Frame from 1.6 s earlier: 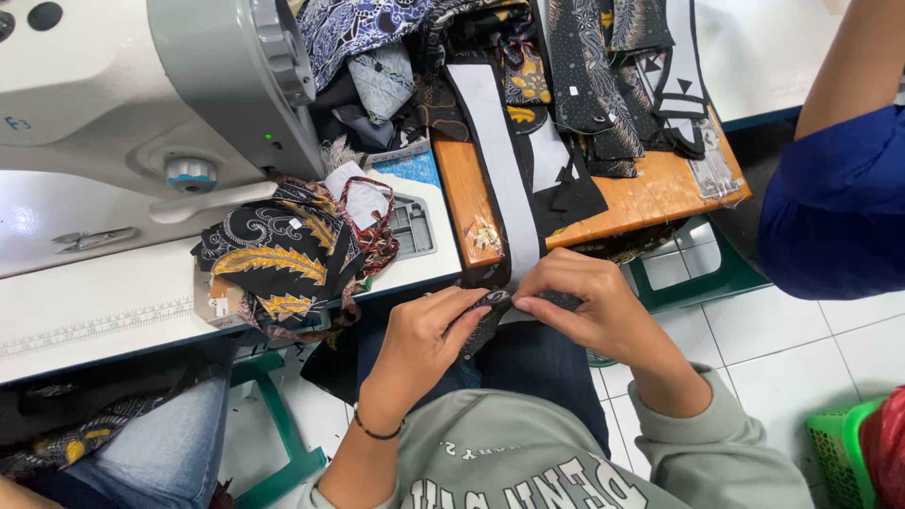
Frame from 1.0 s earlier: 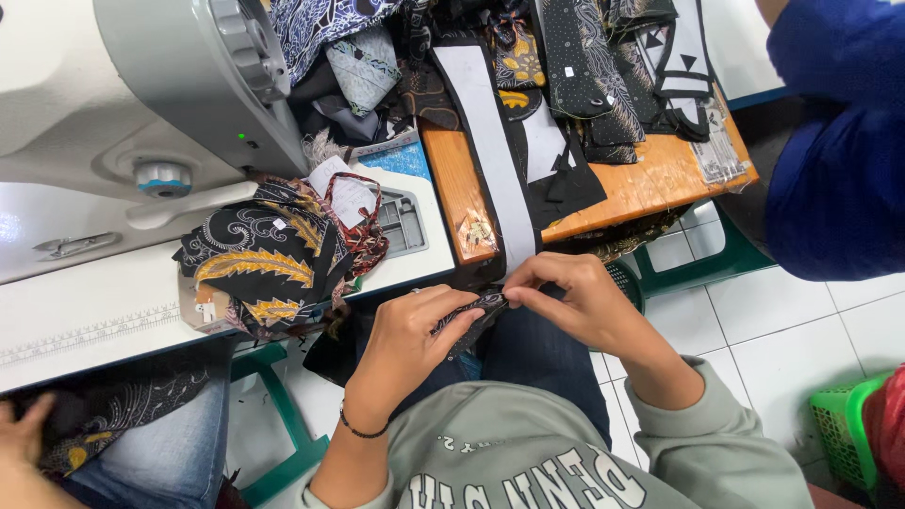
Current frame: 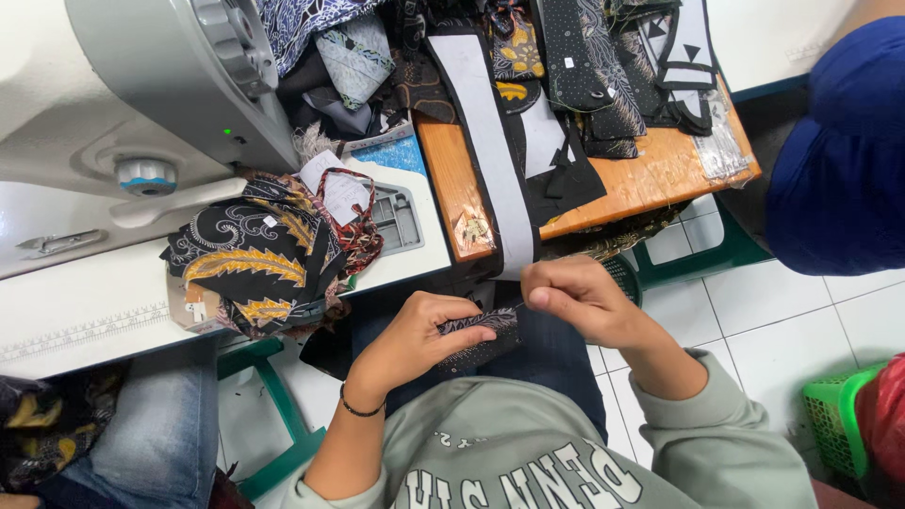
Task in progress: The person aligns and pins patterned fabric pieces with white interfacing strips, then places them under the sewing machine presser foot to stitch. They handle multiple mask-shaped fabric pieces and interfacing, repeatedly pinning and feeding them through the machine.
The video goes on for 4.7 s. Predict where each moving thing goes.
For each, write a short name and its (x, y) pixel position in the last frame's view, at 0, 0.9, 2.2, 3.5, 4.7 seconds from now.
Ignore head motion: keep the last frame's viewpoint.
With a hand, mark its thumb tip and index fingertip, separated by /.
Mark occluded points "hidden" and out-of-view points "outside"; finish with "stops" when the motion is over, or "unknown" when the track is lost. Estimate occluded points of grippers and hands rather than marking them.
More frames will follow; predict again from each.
dark feather-patterned batik collar piece: (481, 336) (492, 336) (481, 326) (494, 327) (724, 116)
left hand: (491, 336)/(471, 333) (503, 338)/(470, 338) (501, 329)/(496, 321) (524, 330)/(518, 332) (549, 112)/(502, 11)
right hand: (535, 299)/(548, 312) (500, 288)/(556, 300) (532, 320)/(541, 328) (535, 302)/(548, 312) (685, 182)/(664, 168)

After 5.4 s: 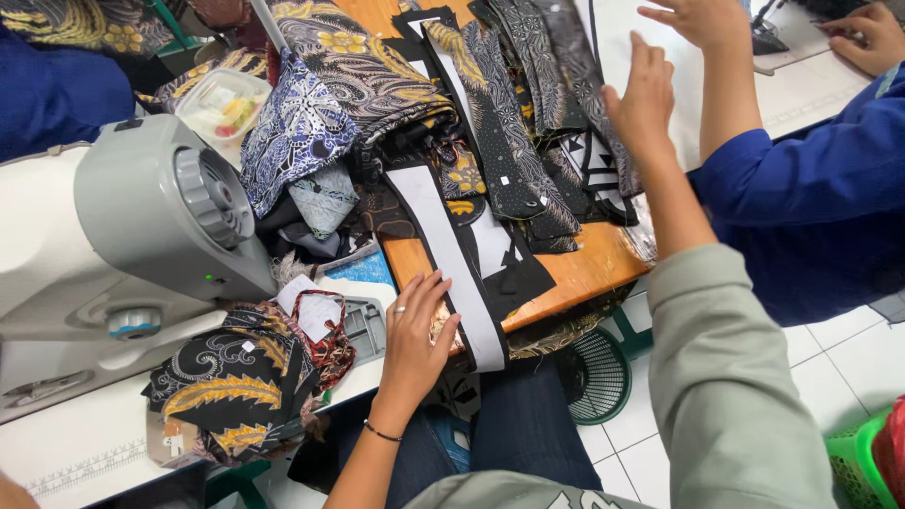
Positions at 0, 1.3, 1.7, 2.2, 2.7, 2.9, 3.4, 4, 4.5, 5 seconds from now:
dark feather-patterned batik collar piece: (583, 64) hidden (607, 127) stops
black batik collar piece with white interfacing: (450, 262) (450, 262) (450, 262) (450, 262) (450, 262) (450, 262) (450, 262) (450, 262) (450, 262) (439, 291)
stack of black interfaced collar pieces: (452, 78) (530, 86) (635, 135) (574, 65) (631, 41) (604, 71) (606, 72) (601, 43) (643, 126) (643, 126)
left hand: (456, 316)/(445, 283) (451, 317)/(446, 294) (453, 315)/(448, 292) (453, 313)/(449, 291) (455, 314)/(452, 294) (455, 314)/(452, 293) (454, 315)/(451, 293) (453, 311)/(447, 291) (444, 306)/(439, 277) (437, 297)/(412, 259)
right hand: (597, 88)/(620, 42) (548, 130)/(544, 95) (632, 97)/(654, 84) (590, 112)/(621, 65) (667, 87)/(668, 63) (624, 122)/(631, 102) (605, 111)/(641, 59) (618, 61)/(620, 56) (538, 156)/(540, 149) (451, 335)/(444, 286)

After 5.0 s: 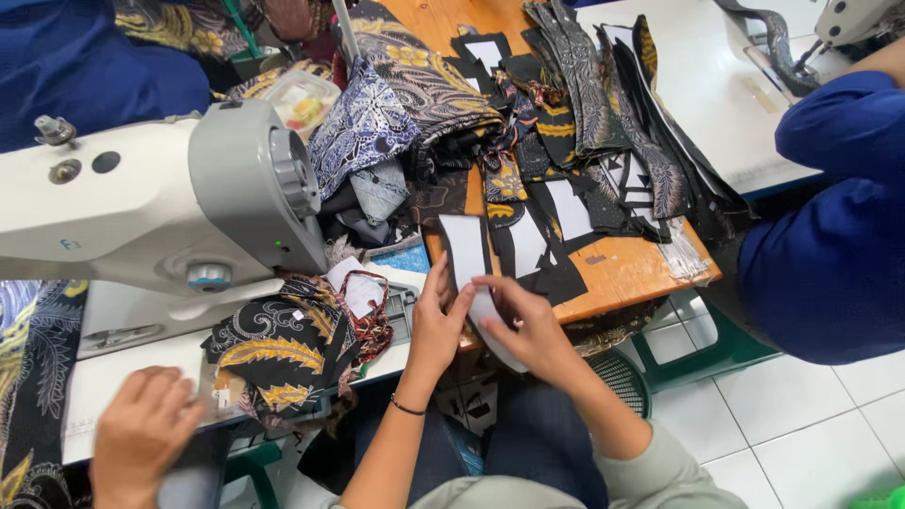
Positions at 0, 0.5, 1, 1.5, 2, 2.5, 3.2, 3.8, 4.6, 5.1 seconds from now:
black batik collar piece with white interfacing: (474, 283) (495, 348) (492, 344) (501, 358) (492, 364) (494, 352) (492, 371) (477, 352) (487, 377) (484, 382)
left hand: (473, 285)/(452, 250) (483, 323)/(488, 295) (481, 338)/(480, 311) (488, 346)/(491, 323) (483, 353)/(467, 313) (505, 375)/(473, 309) (479, 361)/(491, 302) (472, 336)/(453, 286) (496, 358)/(500, 336) (497, 361)/(497, 345)
right hand: (484, 321)/(481, 275) (539, 339)/(527, 321) (525, 337)/(524, 335) (525, 346)/(522, 340) (502, 358)/(508, 344) (488, 363)/(496, 340) (494, 373)/(501, 366) (495, 359)/(481, 353) (522, 349)/(520, 329) (522, 356)/(519, 350)

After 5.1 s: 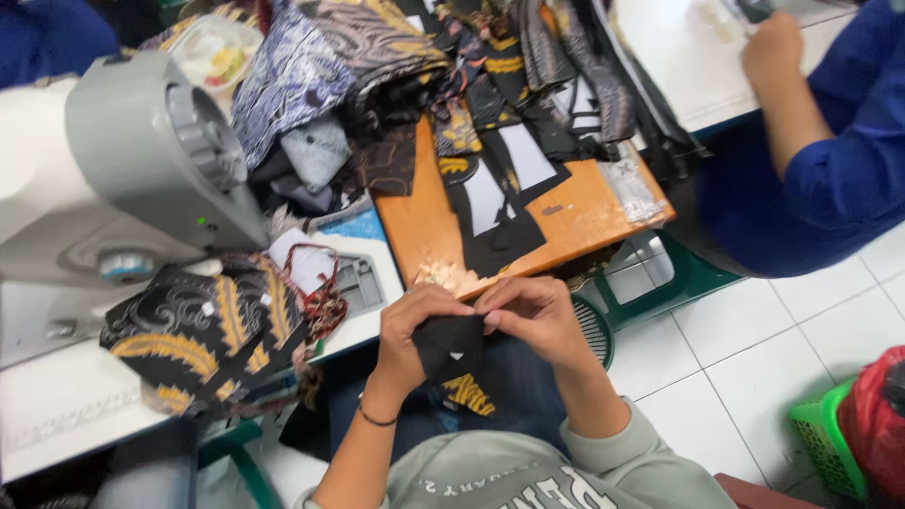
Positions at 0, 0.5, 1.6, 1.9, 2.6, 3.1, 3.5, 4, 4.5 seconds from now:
black batik collar piece with white interfacing: (452, 348) (473, 372) (447, 290) (449, 284) (469, 301) (479, 316) (467, 317) (468, 313) (490, 313)
left hand: (463, 326)/(461, 310) (461, 361)/(473, 335) (445, 264)/(438, 236) (449, 261)/(441, 235) (459, 283)/(457, 250) (474, 307)/(476, 291) (434, 291)/(441, 259) (460, 310)/(451, 269) (466, 310)/(483, 290)
right hand: (490, 318)/(486, 312) (499, 350)/(498, 346) (455, 325)/(461, 284) (457, 300)/(460, 274) (484, 270)/(483, 272) (489, 274)/(493, 280) (472, 278)/(480, 290) (485, 281)/(488, 295) (510, 276)/(502, 286)

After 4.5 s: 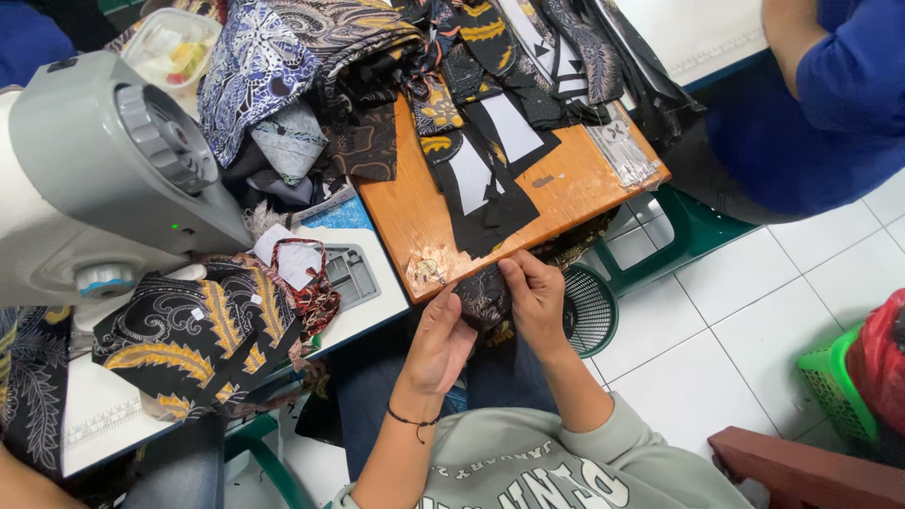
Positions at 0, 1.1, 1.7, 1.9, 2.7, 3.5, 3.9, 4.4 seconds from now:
left hand: (458, 300)/(475, 277) (484, 311)/(486, 305) (476, 302)/(475, 308) (472, 302)/(470, 302) (470, 303)/(470, 302) (472, 303)/(468, 304) (458, 301)/(455, 299) (457, 302)/(455, 304)
right hand: (502, 259)/(495, 270) (481, 301)/(491, 280) (537, 274)/(540, 284) (522, 274)/(533, 275) (512, 258)/(553, 284) (524, 254)/(556, 283) (525, 270)/(555, 284) (531, 287)/(544, 297)

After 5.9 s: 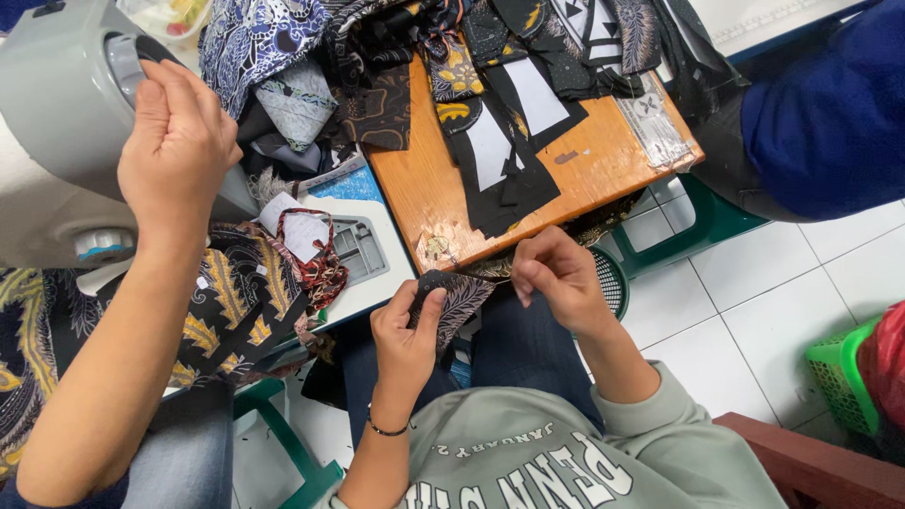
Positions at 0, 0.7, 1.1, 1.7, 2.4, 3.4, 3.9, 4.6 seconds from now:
black batik collar piece with white interfacing: (455, 303) (461, 294) (471, 288) (480, 288) (470, 296) (470, 303) (465, 306) (473, 320)
left hand: (442, 289)/(440, 290) (448, 287)/(444, 283) (458, 288)/(453, 285) (475, 298)/(465, 293) (460, 288)/(455, 285) (454, 288)/(454, 286) (455, 296)/(446, 297) (475, 311)/(453, 295)
right hand: (528, 266)/(530, 267) (522, 265)/(530, 265) (550, 259)/(556, 262) (572, 258)/(575, 259) (509, 274)/(513, 274) (513, 283)/(507, 266) (510, 284)/(508, 271) (494, 279)/(495, 277)

